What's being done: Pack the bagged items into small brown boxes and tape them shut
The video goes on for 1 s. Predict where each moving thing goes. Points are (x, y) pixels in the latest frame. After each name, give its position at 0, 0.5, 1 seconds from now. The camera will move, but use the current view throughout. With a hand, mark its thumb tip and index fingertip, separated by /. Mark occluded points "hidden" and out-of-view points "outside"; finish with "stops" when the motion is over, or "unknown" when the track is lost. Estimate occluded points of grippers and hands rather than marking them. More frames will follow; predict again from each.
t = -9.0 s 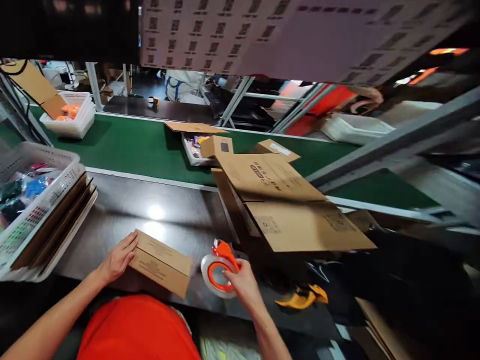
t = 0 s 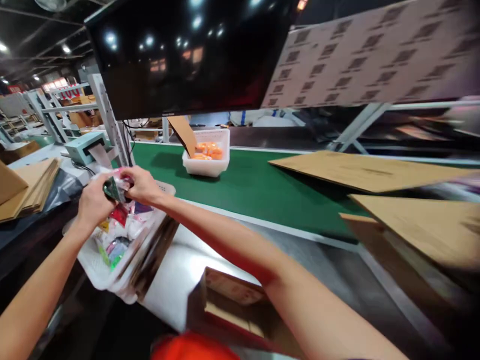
bunch of dark green and pink bagged items: (118, 189) (255, 303) (259, 324)
left hand: (117, 192)/(113, 178) (239, 321)/(254, 298) (242, 358)/(254, 315)
right hand: (124, 188)/(117, 179) (269, 328)/(259, 300) (305, 348)/(297, 346)

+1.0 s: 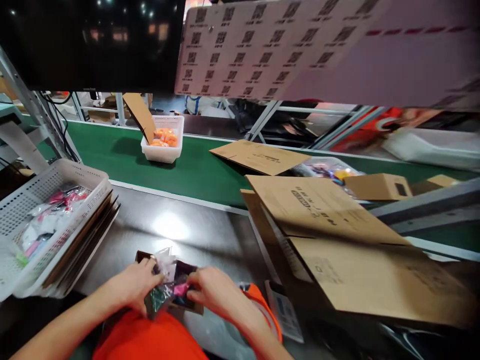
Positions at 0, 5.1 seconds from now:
left hand: (149, 314)/(166, 277) (41, 218)/(47, 215)
right hand: (191, 293)/(187, 292) (48, 221)/(42, 212)

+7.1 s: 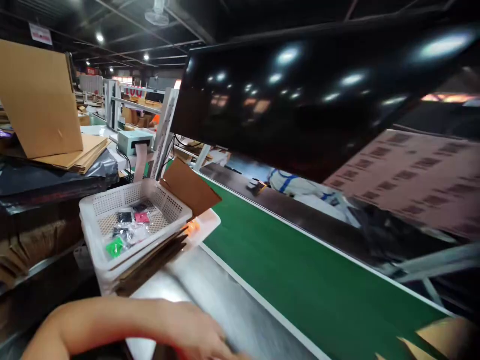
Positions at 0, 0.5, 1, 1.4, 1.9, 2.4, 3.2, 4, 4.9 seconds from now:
small brown cardboard box: (201, 357) (201, 357) (201, 357) (201, 357) (201, 357) (201, 357) outside outside (200, 354)
bunch of bright green and black bagged items: (118, 241) (123, 246) (125, 247) (124, 230) (111, 209) (143, 266) outside (200, 355) hidden
bunch of red and white bagged items: (141, 216) (141, 223) (140, 234) (151, 206) (188, 226) (266, 267) outside outside outside
left hand: outside (123, 256)/(133, 222) (118, 258)/(129, 240) (113, 240)/(117, 229) (110, 216)/(106, 208) (159, 293)/(162, 261) (187, 338)/(197, 311) (187, 332)/(202, 304) outside/(221, 359)

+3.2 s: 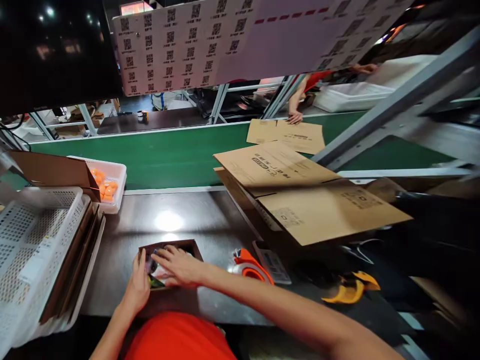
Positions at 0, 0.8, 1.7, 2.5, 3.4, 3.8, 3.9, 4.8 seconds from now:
small brown cardboard box: (171, 266) (172, 264) (168, 260) (168, 257) (169, 264) (170, 265) (169, 263) (174, 263)
bunch of red and white bagged items: (163, 265) (170, 266) (175, 266) (175, 264) (177, 269) (177, 269) (173, 265) (174, 257)
left hand: (145, 271)/(142, 247) (144, 267)/(142, 240) (176, 290)/(166, 256) (168, 289)/(173, 260) (178, 298)/(177, 270) (172, 299)/(179, 268) (172, 302)/(179, 266) (167, 267)/(167, 240)
right hand: (165, 282)/(152, 255) (190, 272)/(184, 266) (181, 300)/(186, 264) (178, 257)/(178, 255) (180, 293)/(184, 275) (181, 294)/(174, 279) (177, 292)/(175, 285) (188, 269)/(194, 246)

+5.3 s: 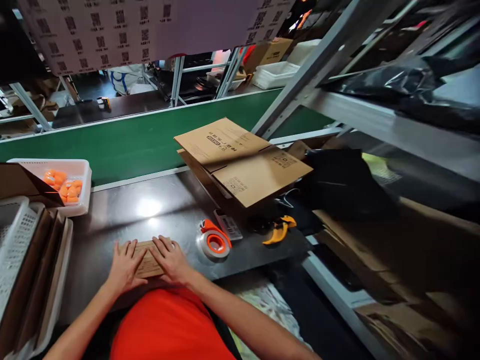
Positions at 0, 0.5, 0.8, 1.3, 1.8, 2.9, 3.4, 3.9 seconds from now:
small brown cardboard box: (148, 260) (157, 267) (158, 270) (146, 272) (142, 270) hidden (156, 271) (149, 270)
orange tape dispenser: (214, 241) (211, 247) (187, 248) (166, 273) (171, 271) (147, 272) (231, 290) (191, 275)
left hand: (149, 281)/(146, 249) (149, 294)/(152, 255) (152, 291)/(152, 254) (135, 261)/(143, 256) (138, 259)/(140, 269) unknown
right hand: (158, 280)/(149, 249) (221, 245)/(219, 239) (196, 254)/(185, 237) (180, 275)/(161, 268) (182, 282)/(164, 269) (156, 281)/(145, 268) (241, 296)/(221, 283) (200, 284)/(185, 272)

